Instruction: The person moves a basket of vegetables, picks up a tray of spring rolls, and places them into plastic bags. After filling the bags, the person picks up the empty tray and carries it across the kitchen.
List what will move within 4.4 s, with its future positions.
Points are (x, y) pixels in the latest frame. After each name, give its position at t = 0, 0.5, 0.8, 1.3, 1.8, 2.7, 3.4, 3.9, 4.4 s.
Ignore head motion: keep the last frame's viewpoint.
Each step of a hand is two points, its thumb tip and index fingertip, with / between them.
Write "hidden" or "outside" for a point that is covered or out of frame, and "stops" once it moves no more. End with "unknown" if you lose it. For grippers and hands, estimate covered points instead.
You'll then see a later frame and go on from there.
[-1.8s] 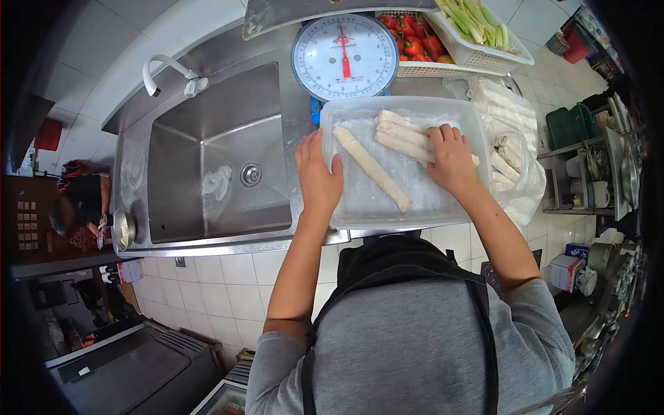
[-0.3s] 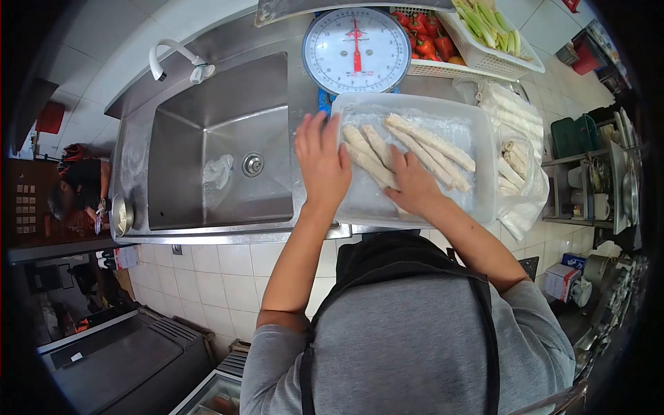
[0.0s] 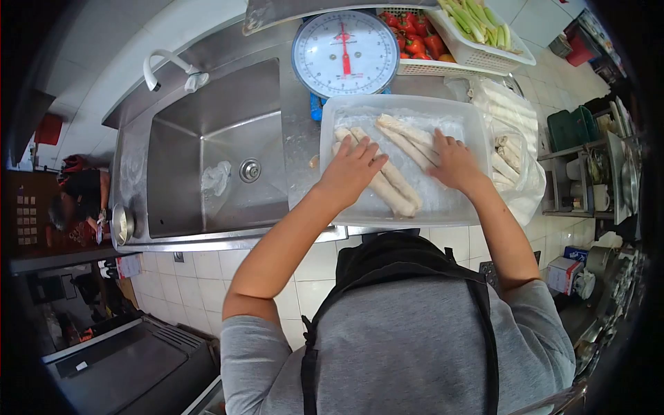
clear plastic bag of spring rolls: (516, 171) (516, 171) (516, 172) (545, 182) (534, 173) (543, 183) (536, 181) (528, 182) (569, 174)
bunch of spring rolls: (381, 174) (383, 176) (435, 157) (482, 161) (521, 166) hidden hidden hidden hidden
bunch of spring rolls: (417, 144) (423, 148) (423, 148) (423, 148) (428, 145) hidden (515, 162) (519, 169) hidden
left hand: (360, 174)/(382, 158) (365, 178)/(387, 166) (406, 161)/(428, 141) (511, 181)/(517, 171) (476, 169)/(489, 156) (509, 175)/(517, 158) (502, 165)/(502, 138) (506, 185)/(515, 152) (554, 161)/(544, 108)
right hand: (424, 172)/(433, 137) (500, 179)/(508, 151) (513, 203)/(526, 176) (528, 194)/(545, 155) (527, 187)/(542, 149) (525, 194)/(543, 152) (522, 184)/(536, 148) (538, 158)/(536, 159) (609, 190)/(603, 187)

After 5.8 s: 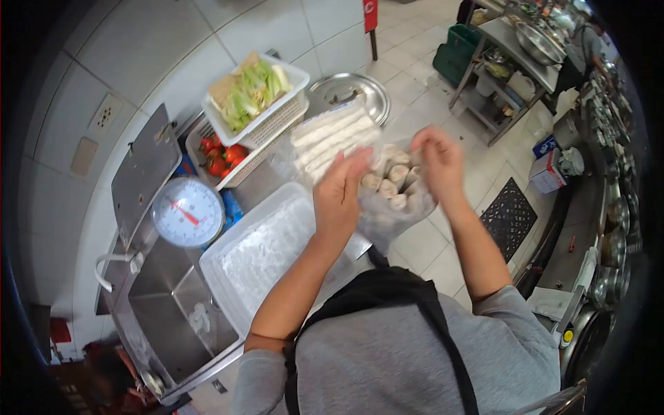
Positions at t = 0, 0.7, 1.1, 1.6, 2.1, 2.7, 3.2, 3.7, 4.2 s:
translucent plastic tray: (278, 259) (278, 259) (278, 259) (278, 259) (278, 259) (252, 294) (189, 341) (197, 355) (197, 369)
clear plastic bag of spring rolls: (394, 187) (352, 178) (347, 178) (371, 185) (361, 190) (345, 210) (346, 208) stops
left hand: (351, 157)/(364, 153) (290, 151)/(308, 153) (292, 152)/(312, 154) (336, 179)/(344, 169) (232, 279)/(216, 267) (212, 344)/(206, 343) (176, 394)/(171, 396) (194, 379)/(192, 375) (196, 388)/(194, 385)
right hand: (431, 140)/(423, 146) (391, 145)/(401, 100) (356, 156)/(350, 126) (370, 121)/(379, 143) (290, 200)/(300, 197) (346, 249)/(340, 214) (356, 250)/(352, 213) (364, 255)/(366, 214) (456, 213)/(469, 184)

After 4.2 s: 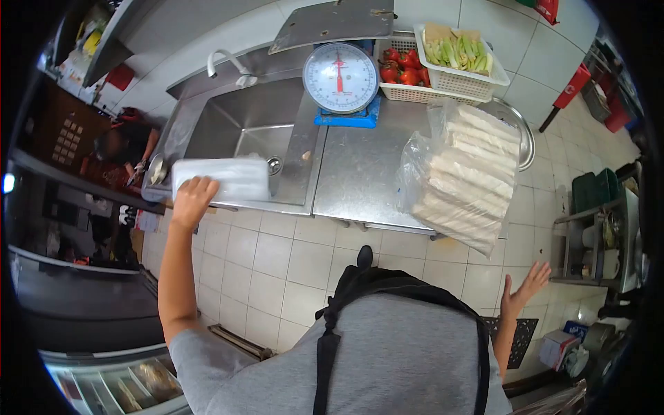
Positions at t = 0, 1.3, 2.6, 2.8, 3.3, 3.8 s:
translucent plastic tray: (222, 179) (581, 169) (609, 123) (615, 152) (617, 140) (618, 152)
left hand: (205, 189)/(207, 185) (576, 146)/(575, 135) (609, 91)/(608, 85) unknown
right hand: (511, 274)/(539, 262) (532, 342)/(531, 342) (625, 141)/(620, 141) (629, 154)/(628, 159) (630, 141)/(630, 148) (623, 144)/(623, 148)

